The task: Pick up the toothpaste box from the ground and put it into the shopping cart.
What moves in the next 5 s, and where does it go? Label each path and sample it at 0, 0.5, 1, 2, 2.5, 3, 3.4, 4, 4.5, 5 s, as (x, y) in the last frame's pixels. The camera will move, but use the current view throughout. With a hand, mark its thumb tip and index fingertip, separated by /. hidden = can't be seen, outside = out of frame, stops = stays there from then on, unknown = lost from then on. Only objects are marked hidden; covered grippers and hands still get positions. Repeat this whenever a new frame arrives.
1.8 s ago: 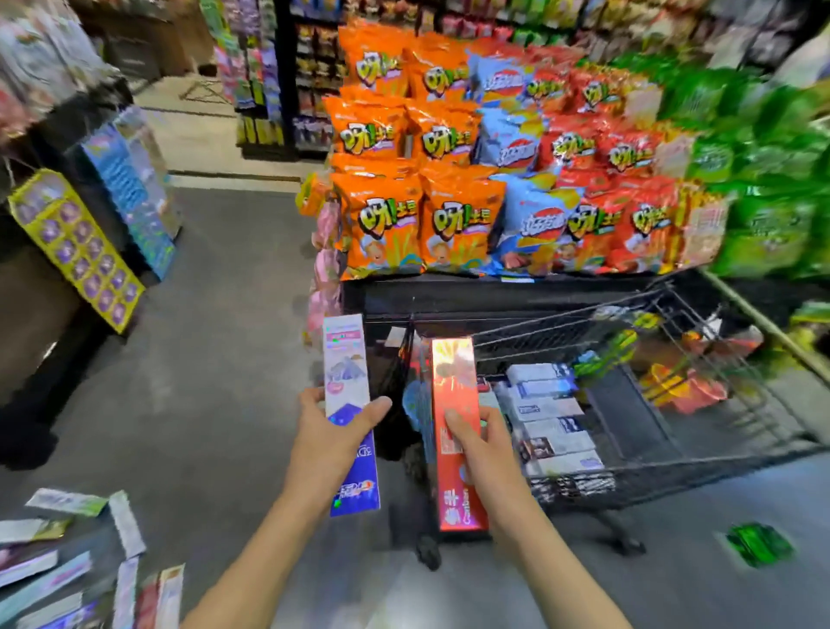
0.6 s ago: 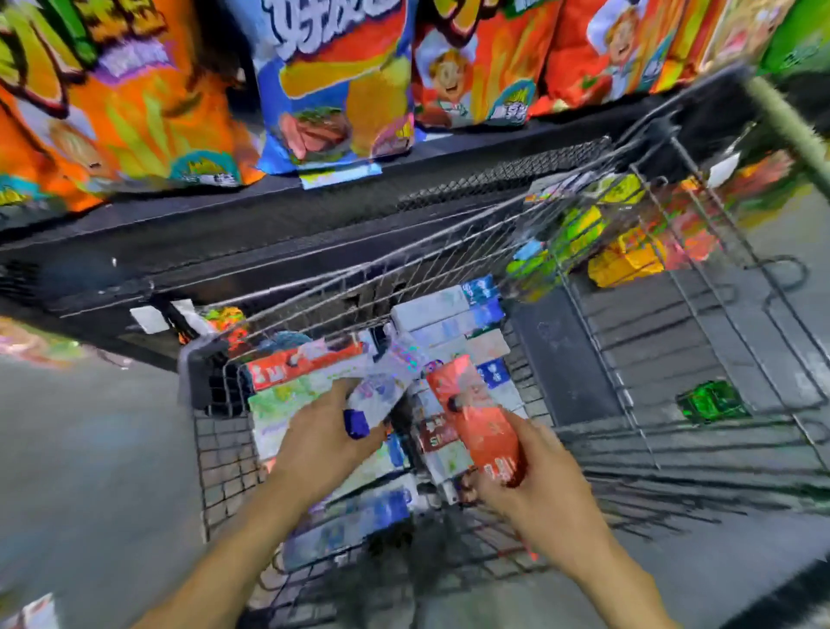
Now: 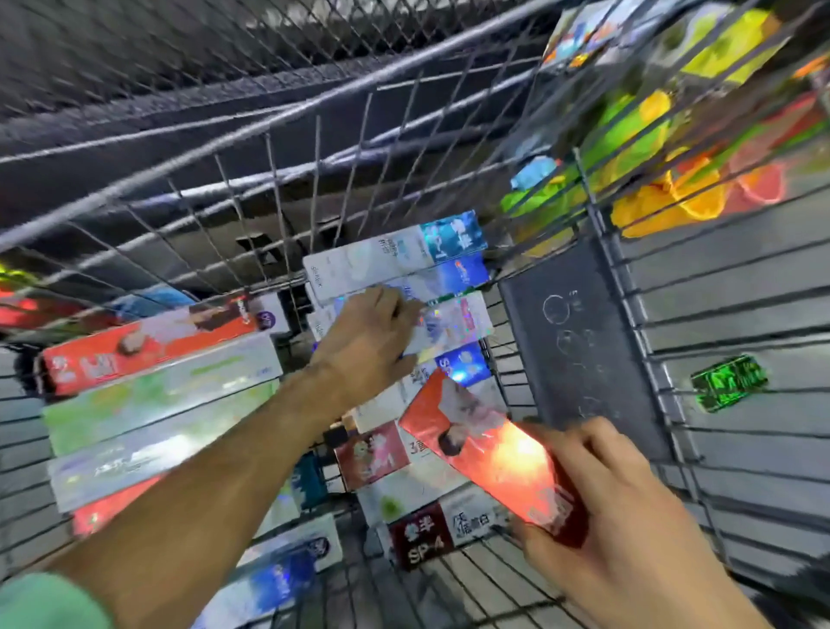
blue and silver Crest toothpaste box: (409, 331) (414, 333) (412, 329) (388, 363) stops
red Canban toothpaste box: (493, 457) (456, 410) (413, 378) (412, 415) stops
left hand: (409, 363)/(402, 313) (364, 345)/(355, 303) (322, 382)/(325, 341) unknown
right hand: (521, 533)/(504, 427) (496, 440)/(458, 380) (450, 391)/(423, 344) unknown

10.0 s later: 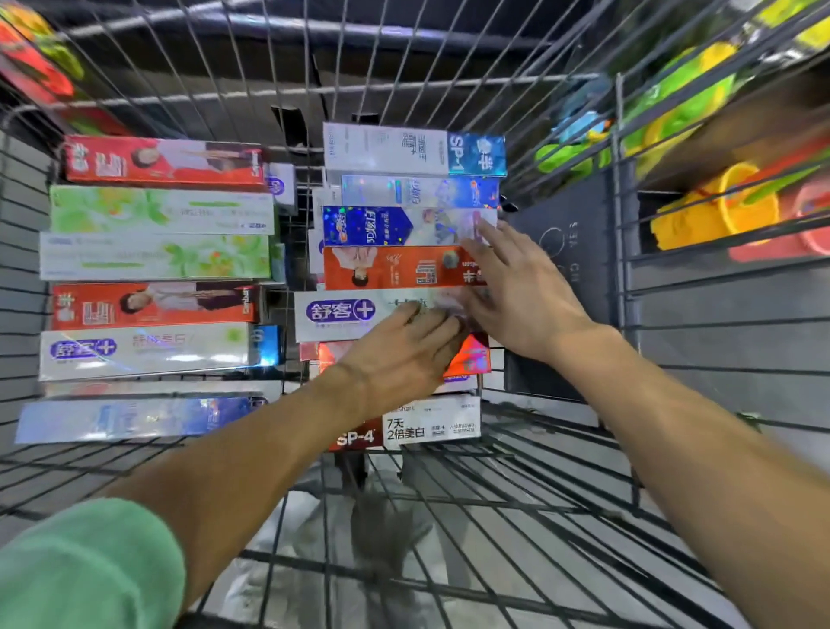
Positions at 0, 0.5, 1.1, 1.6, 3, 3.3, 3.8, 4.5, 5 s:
left hand: (437, 361)/(450, 318) (397, 364)/(417, 280) unknown
right hand: (456, 286)/(468, 244) (470, 286)/(481, 222) unknown

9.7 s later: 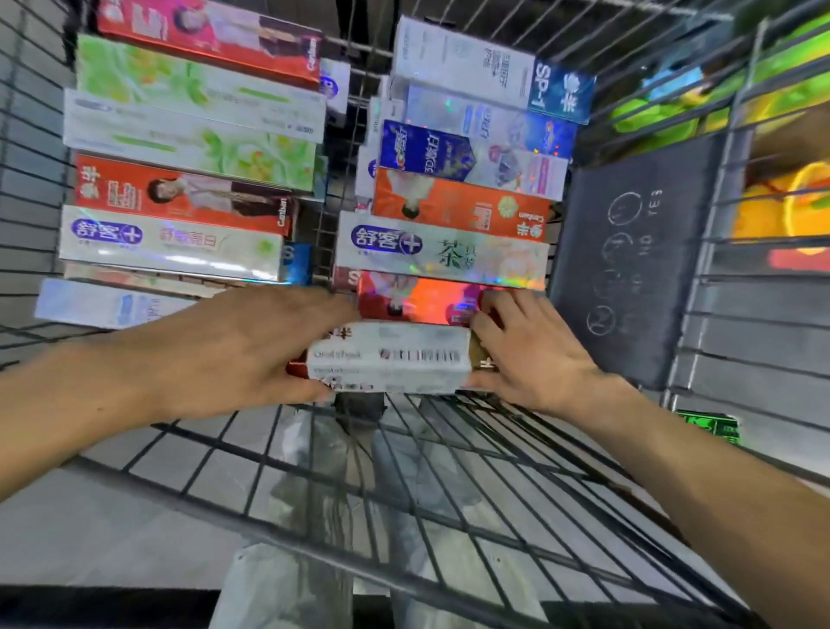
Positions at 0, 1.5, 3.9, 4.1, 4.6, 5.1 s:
white and maroon SP-4 toothpaste box: (376, 358) (458, 412) (292, 217) (239, 97) (218, 24) (212, 12)
white and gold SP-3 toothpaste box: (475, 348) (444, 351) (437, 354) stops
left hand: (331, 401)/(362, 333) (414, 395)/(411, 374) (228, 253)/(252, 222) (204, 89)/(222, 91) outside (169, 63)/outside
right hand: (469, 380)/(487, 325) (472, 343)/(479, 323) (438, 257)/(447, 216) (406, 226)/(428, 166) (395, 185)/(430, 132) (391, 178)/(425, 119)

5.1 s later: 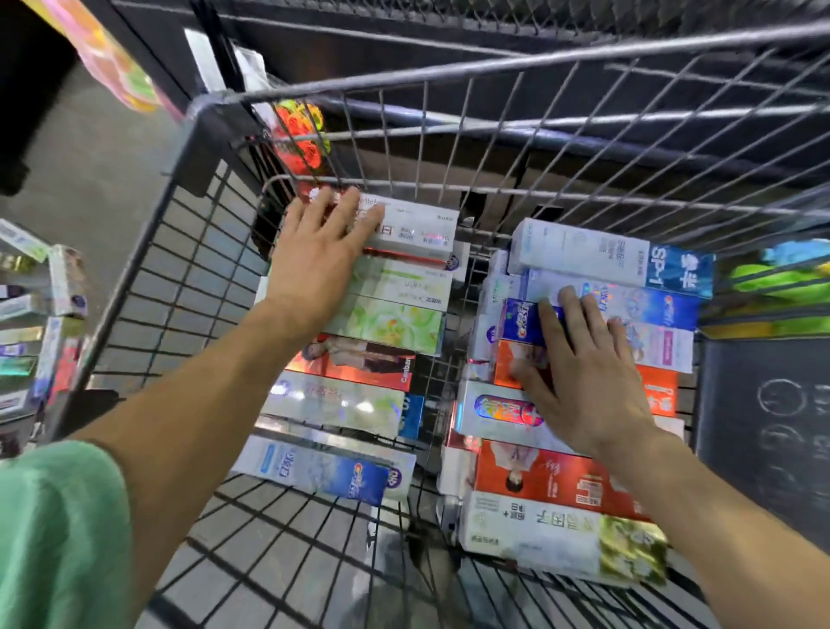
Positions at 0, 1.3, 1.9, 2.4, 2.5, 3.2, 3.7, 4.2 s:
red Canban toothpaste box: hidden (61, 377) (61, 377) (61, 377) (61, 377) (61, 377) (62, 374) (86, 369)
white toothpaste box with blue circle and orange lettering: hidden (81, 382) (81, 382) (81, 382) (81, 382) (96, 382) (118, 364) (112, 358)

